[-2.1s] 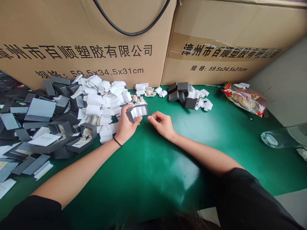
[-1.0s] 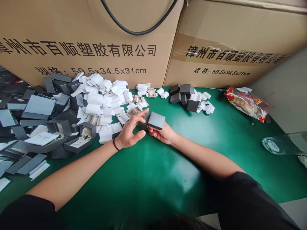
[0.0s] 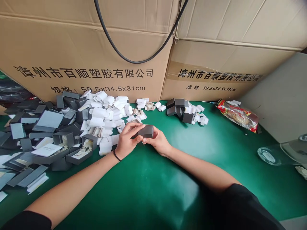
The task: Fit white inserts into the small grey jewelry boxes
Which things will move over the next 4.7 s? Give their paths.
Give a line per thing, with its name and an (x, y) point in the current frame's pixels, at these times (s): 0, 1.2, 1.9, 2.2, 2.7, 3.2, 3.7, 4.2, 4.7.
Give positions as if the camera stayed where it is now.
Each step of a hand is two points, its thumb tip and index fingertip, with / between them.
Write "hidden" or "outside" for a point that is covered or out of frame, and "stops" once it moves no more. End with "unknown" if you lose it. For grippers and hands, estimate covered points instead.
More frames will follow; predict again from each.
small grey jewelry box: (146, 132) (206, 95) (184, 99) stops
small grey jewelry box: hidden hidden hidden hidden (86, 114) (102, 115) (162, 126) (156, 121) (151, 120)
left hand: (143, 139)/(146, 126) (208, 101)/(206, 92) (174, 125)/(178, 115) (140, 137)/(146, 136) (87, 115)/(77, 108) (112, 120)/(109, 109) (158, 120)/(165, 127) (152, 117)/(162, 120) (146, 115)/(155, 116)
right hand: (142, 140)/(143, 128) (207, 104)/(207, 95) (198, 105)/(197, 103) (174, 115)/(174, 122) (162, 124)/(167, 130) (163, 125)/(166, 130) (169, 118)/(162, 120) (166, 118)/(167, 119) (164, 120)/(164, 123)

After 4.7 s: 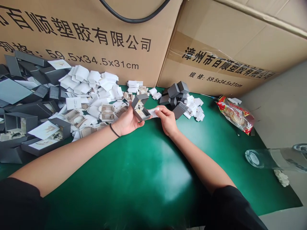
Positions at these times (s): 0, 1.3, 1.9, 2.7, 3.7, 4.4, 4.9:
small grey jewelry box: (140, 109) (147, 114) (148, 115) (145, 115) (142, 111) (144, 113) (145, 114)
white box insert: (153, 113) (147, 114) (147, 113) (145, 114) (142, 110) (143, 116) (143, 116)
left hand: (135, 102)/(146, 104) (142, 106)/(149, 109) (148, 115)/(150, 109) stops
right hand: (156, 111)/(155, 113) (150, 114)/(151, 115) (149, 115)/(151, 118) (154, 112)/(150, 116) (141, 125)/(143, 117) (141, 125)/(143, 112) (139, 126)/(145, 111)

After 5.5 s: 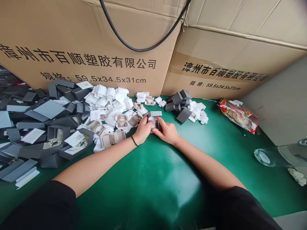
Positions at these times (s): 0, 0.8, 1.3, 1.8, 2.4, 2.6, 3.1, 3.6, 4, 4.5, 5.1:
small grey jewelry box: (155, 120) (154, 121) (142, 137) (126, 137) (131, 146) (129, 141) (130, 140) (128, 135) (128, 136) (128, 139) (126, 130)
white box insert: (153, 120) (151, 120) (141, 141) (127, 135) (131, 144) (129, 139) (130, 139) (129, 134) (129, 136) (130, 140) (125, 130)
bunch of white inserts: hidden (136, 113) (137, 114) (136, 116) (128, 115) (155, 111) (165, 119) stops
left hand: (153, 123)/(155, 115) (152, 122)/(153, 115) (143, 138)/(145, 132) (131, 138)/(135, 132) (135, 146)/(140, 142) (133, 142)/(138, 139) (132, 143)/(138, 139) (130, 133)/(137, 135) (130, 131)/(136, 135) (132, 135)/(136, 136) (121, 125)/(129, 124)
right hand: (152, 130)/(154, 117) (160, 117)/(159, 121) (141, 114)/(137, 107) (142, 116)/(140, 110) (129, 130)/(125, 123) (144, 117)/(143, 115) (129, 124)/(127, 118) (146, 112)/(145, 113) (141, 116)/(140, 117) (142, 116)/(140, 117) (127, 138)/(126, 128)

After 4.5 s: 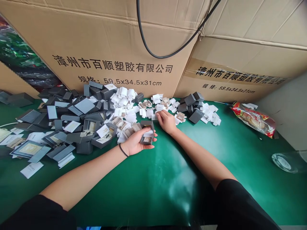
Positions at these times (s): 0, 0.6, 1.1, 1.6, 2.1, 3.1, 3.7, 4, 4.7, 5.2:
small grey jewelry box: (147, 133) (144, 125) (145, 125) (142, 123) (142, 124) (146, 125) stops
white box insert: (148, 134) (144, 125) (144, 125) (142, 124) (142, 125) (147, 126) stops
left hand: (151, 130)/(154, 131) (141, 121)/(147, 120) (142, 121)/(147, 121) (138, 118)/(147, 118) (138, 119)/(147, 120) (142, 120)/(152, 122) stops
right hand: (158, 114)/(155, 115) (146, 132)/(144, 124) (145, 131)/(143, 122) (158, 116)/(154, 117) (150, 126)/(153, 120) (151, 124)/(151, 119) stops

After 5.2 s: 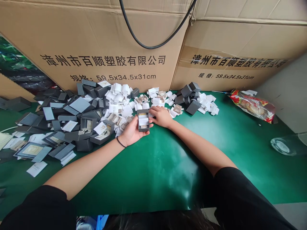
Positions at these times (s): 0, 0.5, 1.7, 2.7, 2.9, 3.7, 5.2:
white box insert: hidden (152, 112) (150, 107) (150, 107) (156, 103) (145, 114) (144, 112)
right hand: (148, 118)/(148, 114) (149, 115)/(148, 112) (150, 111)/(147, 102) (150, 111)/(148, 103) (156, 105)/(156, 101) (149, 112)/(145, 111) (156, 110)/(149, 111)

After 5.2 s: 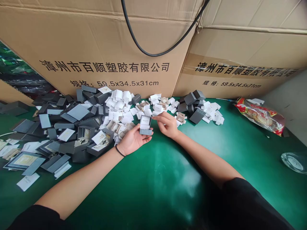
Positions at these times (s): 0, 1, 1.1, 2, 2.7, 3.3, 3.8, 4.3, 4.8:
white box insert: hidden (152, 118) (154, 120) (154, 118) (154, 120) (154, 120) (159, 114) (153, 113) (158, 107)
left hand: (141, 124)/(148, 124) (138, 124)/(145, 123) (137, 123)/(145, 123) (139, 122)/(147, 122) (141, 123)/(149, 122) (141, 123)/(149, 123) (139, 123)/(146, 121) (141, 122)/(143, 119) (148, 124)/(145, 117)
right hand: (158, 119)/(150, 119) (158, 117)/(151, 118) (158, 118)/(151, 119) (152, 124)/(152, 117) (151, 124)/(151, 119) (152, 125)/(152, 119) (159, 117)/(160, 112) (155, 120)/(157, 110) (159, 111)/(162, 103)

